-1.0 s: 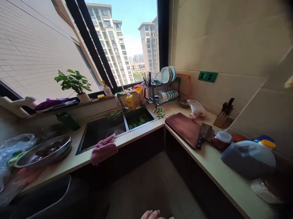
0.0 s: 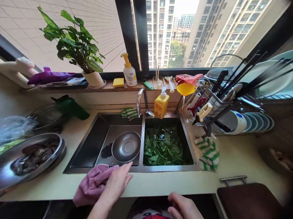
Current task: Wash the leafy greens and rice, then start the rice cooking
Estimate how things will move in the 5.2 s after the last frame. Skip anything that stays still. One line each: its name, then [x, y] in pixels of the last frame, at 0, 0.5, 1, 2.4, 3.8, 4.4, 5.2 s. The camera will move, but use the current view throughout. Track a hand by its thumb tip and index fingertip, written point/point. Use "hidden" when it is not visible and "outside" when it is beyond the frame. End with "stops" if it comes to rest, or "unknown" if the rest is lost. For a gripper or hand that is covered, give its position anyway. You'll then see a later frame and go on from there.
pile of leafy greens: [163, 148] [163, 148] [161, 145] [163, 143] [164, 143] [163, 144] [162, 141]
left hand: [131, 176]/[134, 165] [143, 177]/[144, 169] [149, 176]/[152, 167] [158, 146]/[159, 143] [154, 157]/[156, 152] [154, 157]/[157, 153] [155, 152]/[156, 152]
right hand: [171, 209]/[170, 208] [176, 158]/[172, 156] [163, 156]/[162, 147] [169, 147]/[168, 142] [155, 153]/[151, 142] [169, 153]/[166, 147] [165, 161]/[162, 158]

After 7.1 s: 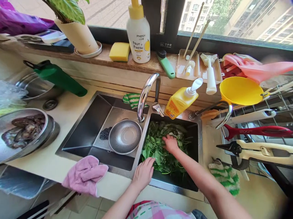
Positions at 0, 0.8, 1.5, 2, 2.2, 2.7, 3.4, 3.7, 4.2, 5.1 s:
left hand: [152, 167]/[155, 160] [152, 168]/[155, 161] [152, 168]/[156, 162] [153, 159]/[156, 148] [156, 161]/[158, 150] [155, 156]/[158, 156] [154, 167]/[157, 161] [153, 169]/[157, 162] stops
right hand: [165, 147]/[163, 139] [167, 153]/[167, 149] [173, 141]/[171, 137] [168, 161]/[168, 144] [176, 156]/[168, 146] [177, 151]/[173, 144] [176, 143]/[177, 135] [168, 154]/[167, 149] [164, 152]/[163, 149] [168, 151]/[165, 144]

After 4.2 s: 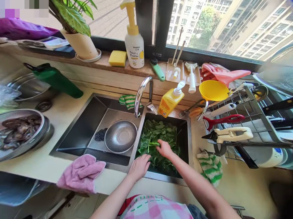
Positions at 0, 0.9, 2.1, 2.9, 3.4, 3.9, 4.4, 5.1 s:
round steel colander: [121, 136] [121, 136] hidden [114, 140] [121, 143] [123, 142] [128, 145] [126, 148]
pile of leafy greens: [159, 143] [158, 146] [157, 145] [157, 161] stops
small bunch of leafy greens: hidden hidden hidden [167, 133] [179, 130] [174, 131] [136, 143] [125, 150]
right hand: [158, 148]/[158, 145] [162, 148]/[159, 141] [163, 148]/[162, 145] [170, 142]/[170, 141] [178, 141]/[178, 139] [180, 140]/[185, 137] [145, 176]/[156, 148] [161, 139]/[163, 135]

